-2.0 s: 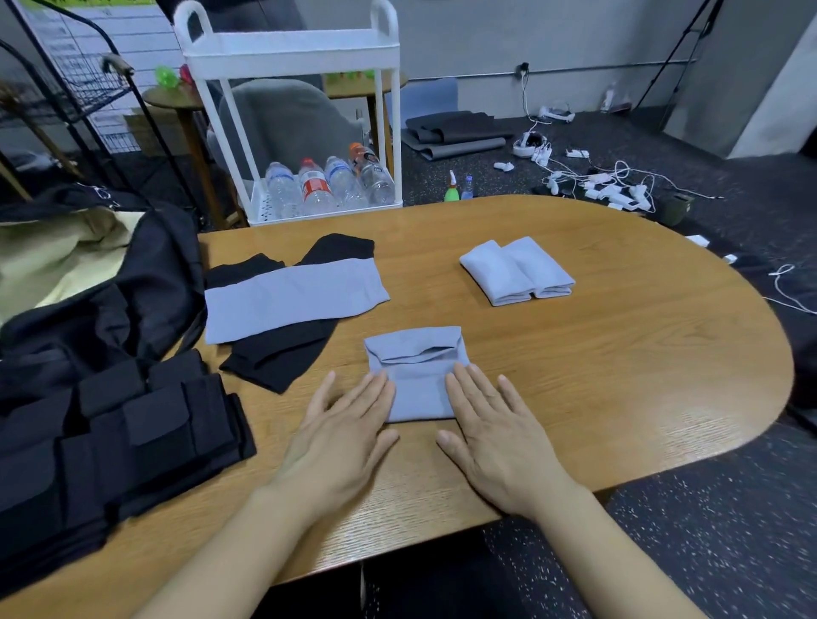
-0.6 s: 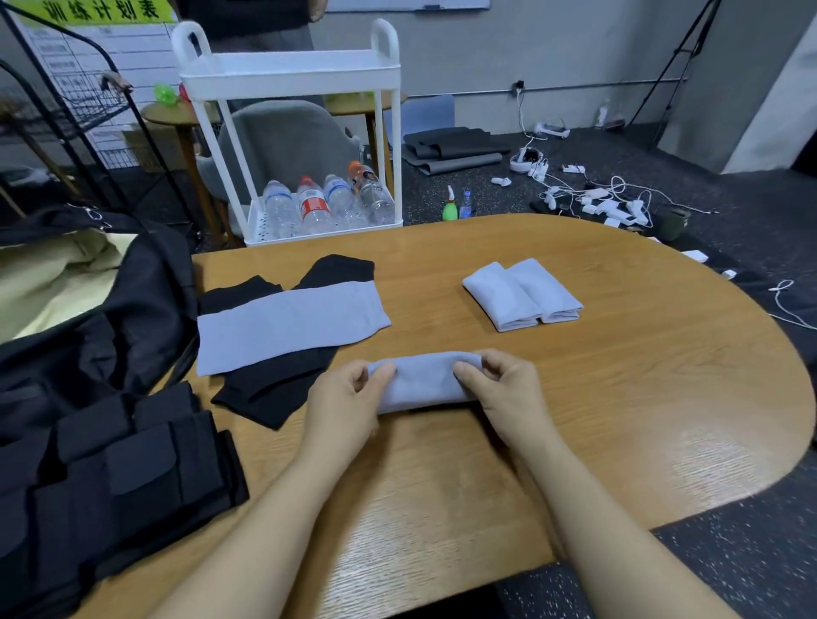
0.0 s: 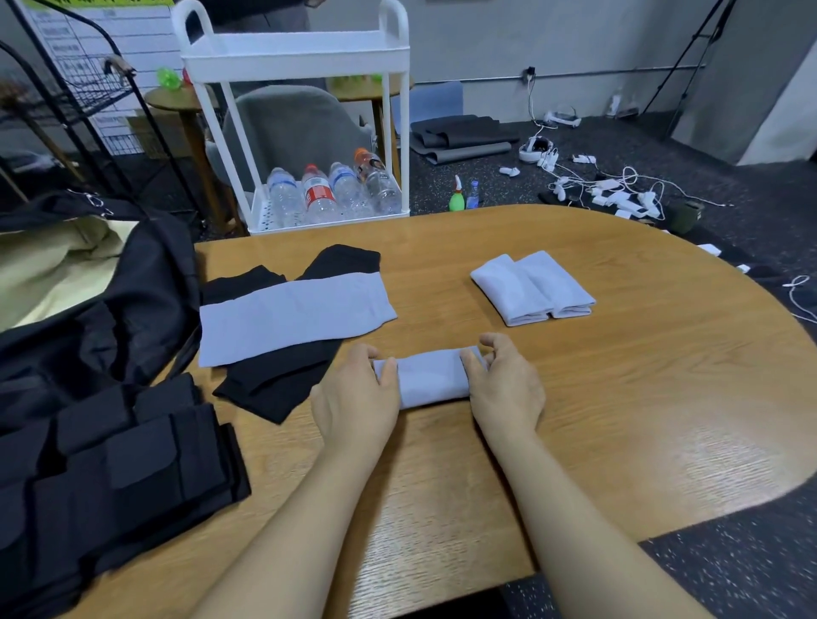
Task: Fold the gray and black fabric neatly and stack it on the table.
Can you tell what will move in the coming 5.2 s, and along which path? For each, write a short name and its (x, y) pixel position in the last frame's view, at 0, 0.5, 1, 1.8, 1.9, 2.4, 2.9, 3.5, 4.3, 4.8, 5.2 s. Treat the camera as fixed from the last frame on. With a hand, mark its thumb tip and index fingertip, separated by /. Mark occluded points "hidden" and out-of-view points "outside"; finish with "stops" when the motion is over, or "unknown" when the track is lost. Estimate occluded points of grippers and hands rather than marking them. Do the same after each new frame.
gray fabric sleeve: (430, 376) (432, 376) (427, 375) (433, 377) (428, 378) (446, 371) (527, 291) (553, 282) (551, 266) stops
left hand: (384, 353)/(374, 352) (362, 350)/(362, 349) (429, 392)/(412, 349) (377, 360)/(375, 384) (384, 365)/(375, 378) (417, 338)/(398, 342) (488, 271)/(514, 259) (521, 262)/(536, 252) (525, 247)/(504, 229) (349, 346)/(342, 304) (328, 357)/(312, 316)
right hand: (470, 344)/(486, 329) (491, 339)/(485, 346) (442, 400)/(434, 345) (473, 344)/(478, 333) (469, 357)/(479, 366) (496, 359)/(507, 361) (575, 301)/(589, 297) (588, 287)/(599, 283) (582, 301)/(569, 282) (459, 333)/(446, 310) (368, 325)/(365, 316)

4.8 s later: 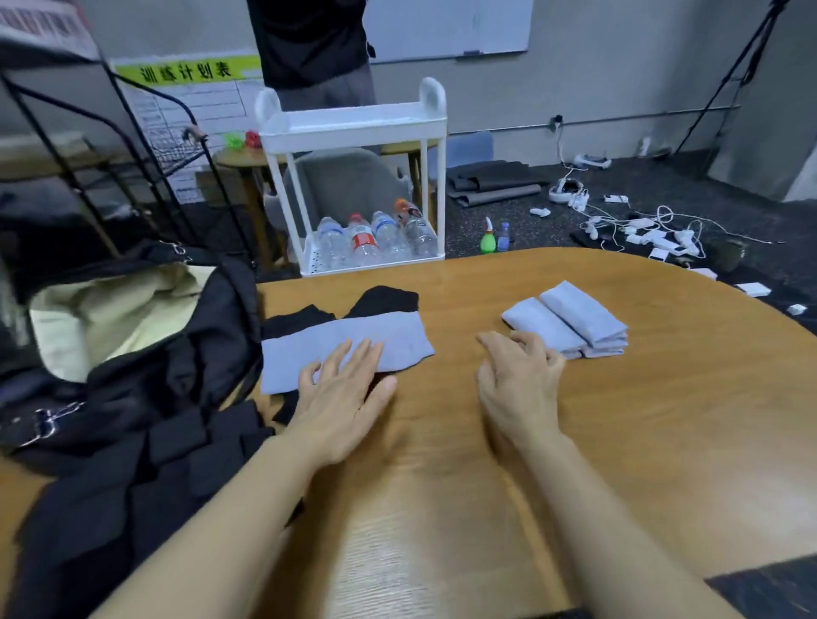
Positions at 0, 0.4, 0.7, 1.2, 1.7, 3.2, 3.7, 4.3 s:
gray fabric sleeve: (347, 345) (341, 348) (348, 349) (430, 366) (431, 437) (470, 449) stops
left hand: (392, 378)/(384, 340) (371, 388)/(356, 350) (384, 406)/(353, 359) (395, 415)/(358, 369) (398, 435)/(372, 389) (433, 486)/(421, 433) (436, 415)/(428, 380) (464, 403)/(428, 356)
right hand: (491, 369)/(478, 347) (406, 360)/(403, 351) (410, 359)/(418, 359) (484, 415)/(495, 412) (473, 477)/(477, 488) (506, 494)/(515, 430) (495, 405)/(501, 365) (476, 391)/(491, 352)

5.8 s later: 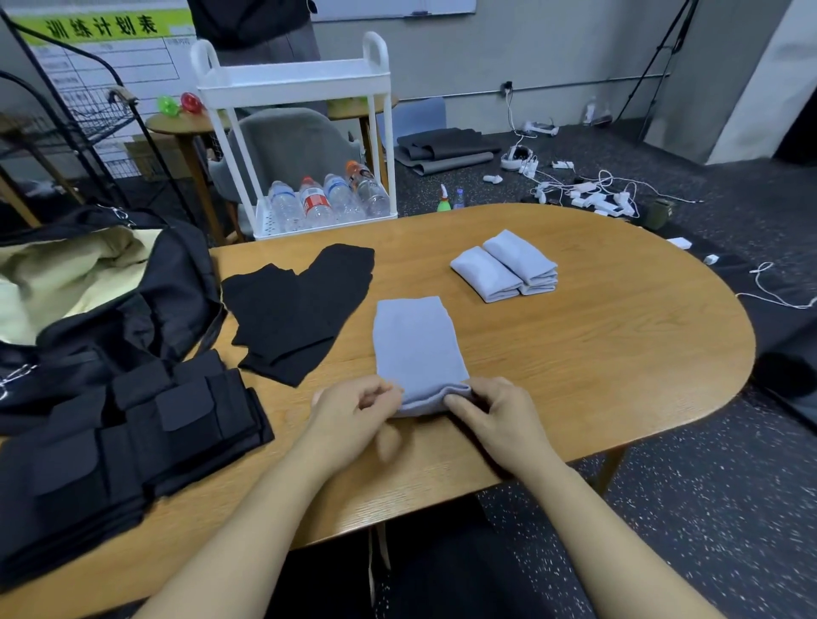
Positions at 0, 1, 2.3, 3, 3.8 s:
left hand: (403, 393)/(404, 400) (387, 368)/(383, 380) (436, 397)/(418, 357) (418, 362)/(412, 376) (481, 389)/(443, 358)
right hand: (446, 394)/(447, 400) (456, 365)/(471, 380) (455, 369)/(445, 338) (455, 375)/(454, 379) (466, 360)/(448, 334)

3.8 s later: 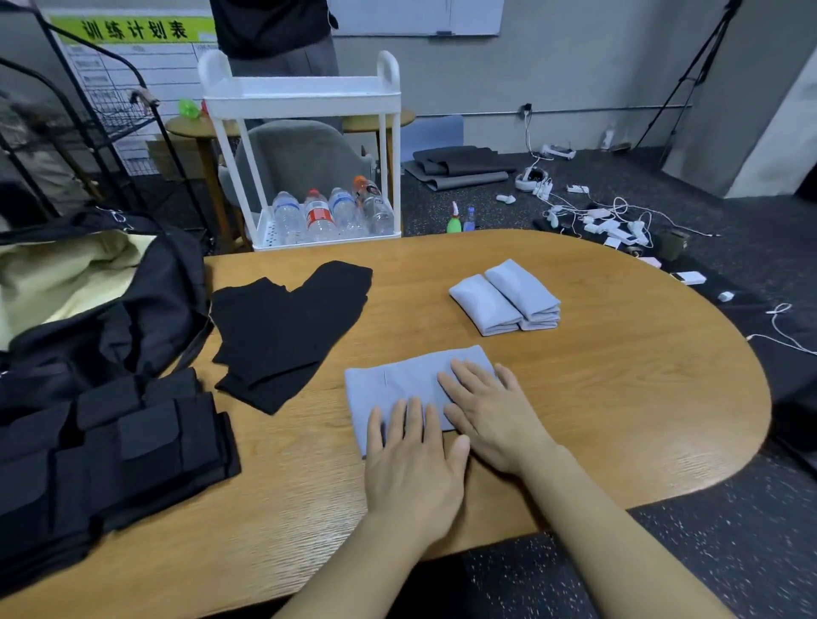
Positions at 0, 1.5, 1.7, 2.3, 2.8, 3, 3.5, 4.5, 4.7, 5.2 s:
gray fabric sleeve: (419, 389) (403, 410) (399, 411) (398, 405) (399, 388) (401, 382) (399, 381) (395, 384) (394, 382) (390, 388)
left hand: (464, 443)/(431, 395) (385, 446)/(383, 426) (381, 452)/(382, 422) (375, 460)/(372, 468) (379, 397)/(354, 425) (376, 382)/(356, 410) (370, 384)/(357, 397) (377, 433)/(369, 391) (377, 437)/(376, 430) (391, 451)/(400, 400)
right hand: (453, 403)/(439, 369) (425, 461)/(426, 447) (416, 462)/(421, 451) (438, 481)/(418, 436) (425, 402)/(437, 419) (427, 385)/(437, 398) (434, 379)/(449, 385) (430, 430)/(444, 382) (430, 434)/(425, 395) (418, 422)/(408, 408)

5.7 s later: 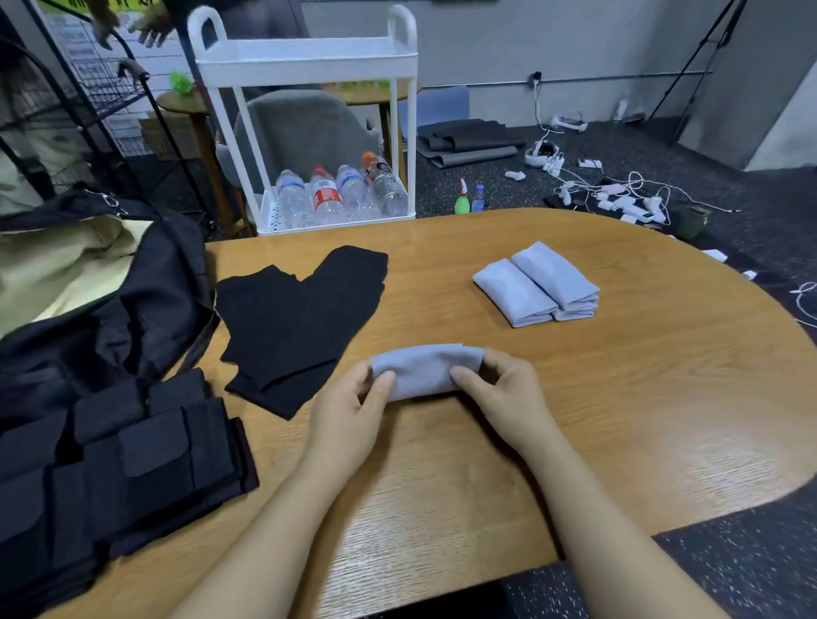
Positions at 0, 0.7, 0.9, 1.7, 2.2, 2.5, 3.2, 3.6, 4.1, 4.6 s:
gray fabric sleeve: (425, 370) (420, 363) (421, 366) (440, 360) (426, 368) (431, 376) (442, 382) (472, 336) (522, 272) (521, 279)
left hand: (390, 373)/(377, 397) (372, 352)/(351, 333) (368, 352)/(370, 351) (420, 356)/(411, 317) (420, 388)/(396, 347) (395, 360)/(392, 378) (391, 365)/(384, 371) (429, 304)/(431, 301) (494, 265)/(500, 248) (504, 269)/(504, 256)
right hand: (454, 371)/(449, 367) (460, 339)/(477, 329) (462, 342)/(465, 345) (465, 338)/(456, 323) (443, 377)/(449, 340) (471, 367)/(469, 357) (496, 374)/(493, 386) (528, 344)/(530, 329) (560, 288)/(551, 287) (553, 293)/(548, 293)

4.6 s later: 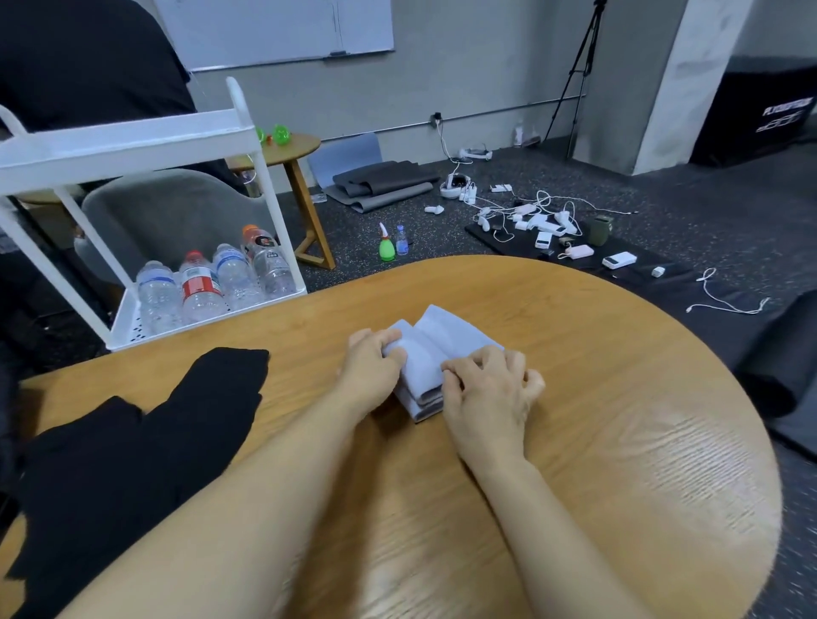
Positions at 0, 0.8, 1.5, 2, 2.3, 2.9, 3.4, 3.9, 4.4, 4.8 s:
gray fabric sleeve: (419, 357) (391, 343) (396, 357) stops
black fabric sleeve: (108, 479) (108, 479) (108, 479) (108, 479) (124, 484) (262, 508) (272, 504) (334, 526) (356, 536) (333, 551)
black fabric sleeve: (192, 430) (192, 430) (192, 430) (192, 430) (192, 430) (247, 437) (259, 421) (246, 543) (271, 466) (160, 510)
black fabric sleeve: (45, 459) (45, 459) (45, 459) (45, 459) (45, 459) (141, 490) (165, 478) (203, 491) (185, 520) (61, 559)
left hand: (398, 348)/(399, 330) (420, 371)/(423, 343) (246, 498)/(248, 435) (54, 573)/(46, 505) (48, 569)/(39, 503) (164, 588)/(129, 516) (192, 575)/(154, 504) (178, 583)/(154, 508) (247, 536)/(259, 460) (149, 561)/(155, 487)
right hand: (453, 373)/(446, 373) (435, 362)/(442, 340) (323, 462)/(338, 418) (140, 567)/(133, 540) (165, 520)/(158, 534) (358, 531)/(345, 536) (267, 485)/(267, 478) (384, 524)/(375, 508) (335, 574)/(330, 511) (301, 577)/(310, 508)

